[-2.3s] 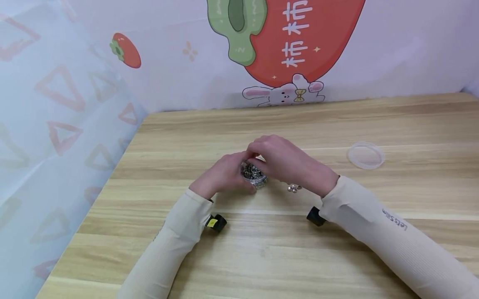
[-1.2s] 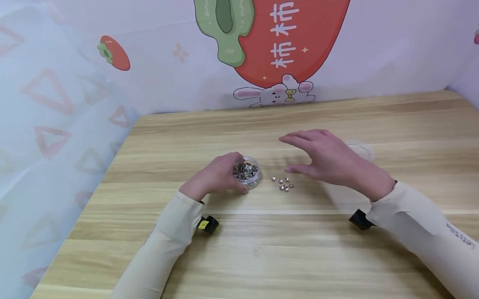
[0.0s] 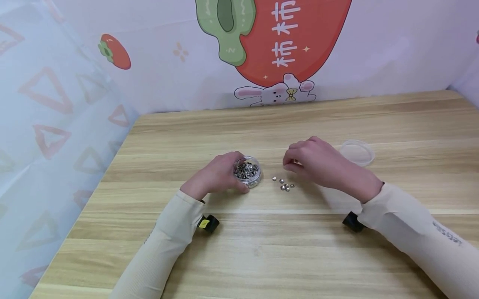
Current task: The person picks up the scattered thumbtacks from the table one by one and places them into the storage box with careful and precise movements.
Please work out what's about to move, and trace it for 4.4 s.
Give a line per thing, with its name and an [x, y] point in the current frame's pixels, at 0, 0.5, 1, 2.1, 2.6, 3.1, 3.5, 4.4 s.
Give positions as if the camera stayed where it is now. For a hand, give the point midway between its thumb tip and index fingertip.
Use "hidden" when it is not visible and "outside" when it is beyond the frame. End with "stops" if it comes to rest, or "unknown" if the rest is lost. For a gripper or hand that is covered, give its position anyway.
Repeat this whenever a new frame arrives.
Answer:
silver thumbtack: [292, 185] hidden hidden [290, 184] [292, 173] hidden hidden hidden
right hand: [283, 170] [241, 167] [231, 160] [287, 186] [290, 179] [247, 173] [237, 162] [277, 166]

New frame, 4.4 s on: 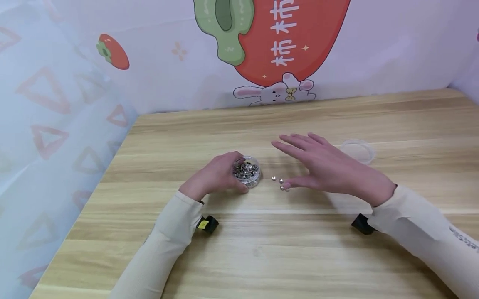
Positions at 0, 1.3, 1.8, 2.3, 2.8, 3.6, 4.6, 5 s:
silver thumbtack: hidden [289, 172] [289, 170] [245, 163] hidden hidden hidden hidden
silver thumbtack: [287, 189] [287, 189] [287, 189] [287, 189] [287, 189] hidden [286, 189] [288, 176]
right hand: [275, 166] [289, 175] [287, 172] [245, 169] [232, 162] [273, 171] [284, 191] [288, 180]

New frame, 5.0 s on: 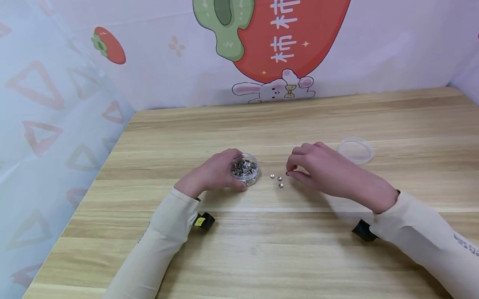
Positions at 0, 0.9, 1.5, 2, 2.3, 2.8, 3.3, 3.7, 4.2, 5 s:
silver thumbtack: [287, 174] [243, 158] hidden hidden hidden hidden hidden hidden hidden hidden
silver thumbtack: [281, 185] [281, 185] [281, 185] [281, 185] [281, 185] [279, 185] [282, 172] [254, 163] hidden hidden
right hand: [287, 178] [239, 160] unknown

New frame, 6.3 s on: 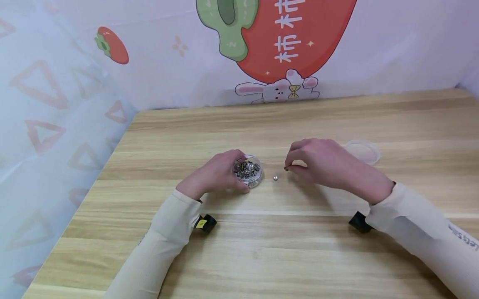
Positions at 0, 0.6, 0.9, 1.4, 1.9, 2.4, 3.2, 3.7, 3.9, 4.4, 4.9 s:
silver thumbtack: [275, 177] hidden hidden hidden hidden [273, 176] [264, 162] hidden hidden hidden hidden
right hand: [286, 172] [239, 168] [233, 155] [237, 157] [263, 167] [272, 179] [261, 162] [231, 161] [229, 162] [323, 152] [356, 151]

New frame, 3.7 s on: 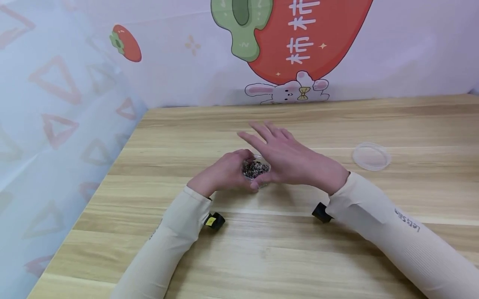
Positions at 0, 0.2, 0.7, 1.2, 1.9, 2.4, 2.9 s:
clear round thumbtack box: [256, 171] [256, 171] [257, 172] [263, 171] [298, 173] stops
clear round plastic lid: [371, 156] [371, 156] [375, 157] [377, 157] [339, 168] [308, 163] [299, 167]
left hand: [253, 174] [253, 173] [253, 175] [260, 175] [296, 177] stops
right hand: [242, 161] [240, 162] [333, 155] [366, 154] [329, 166] [295, 166] [287, 173]

